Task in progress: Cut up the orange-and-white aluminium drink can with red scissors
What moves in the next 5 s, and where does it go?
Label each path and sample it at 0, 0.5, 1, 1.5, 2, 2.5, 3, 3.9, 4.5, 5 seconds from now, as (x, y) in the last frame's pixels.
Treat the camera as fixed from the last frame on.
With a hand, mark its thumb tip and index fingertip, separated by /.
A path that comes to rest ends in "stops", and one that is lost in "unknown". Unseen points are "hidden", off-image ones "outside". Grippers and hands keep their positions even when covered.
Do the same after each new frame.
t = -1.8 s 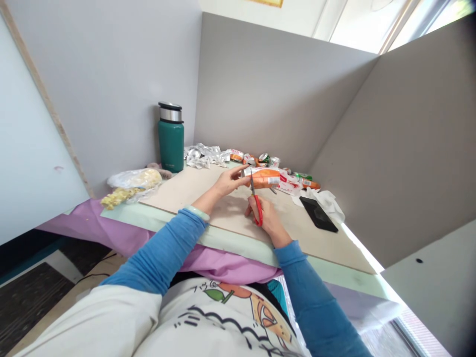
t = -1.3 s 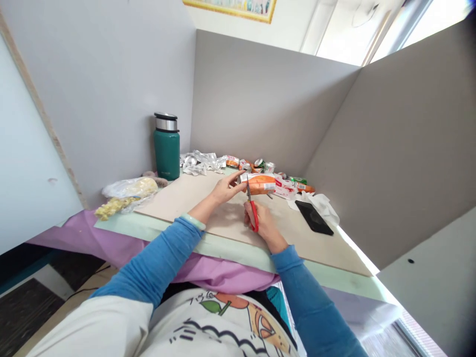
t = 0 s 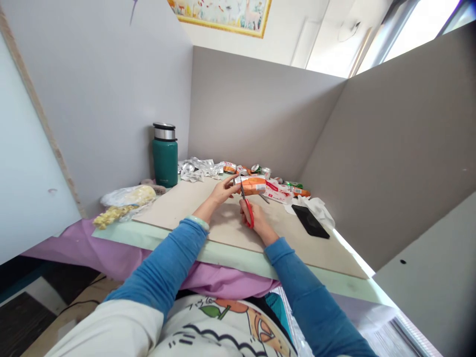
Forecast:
left hand: (242, 185)/(239, 175) (242, 185)/(240, 176) (242, 185)/(240, 175) (242, 185)/(239, 174) (241, 183)/(237, 173) (238, 187)/(241, 170) (229, 182)/(234, 173) (231, 173)/(233, 178) (239, 183)/(235, 182) (240, 183)/(237, 180)

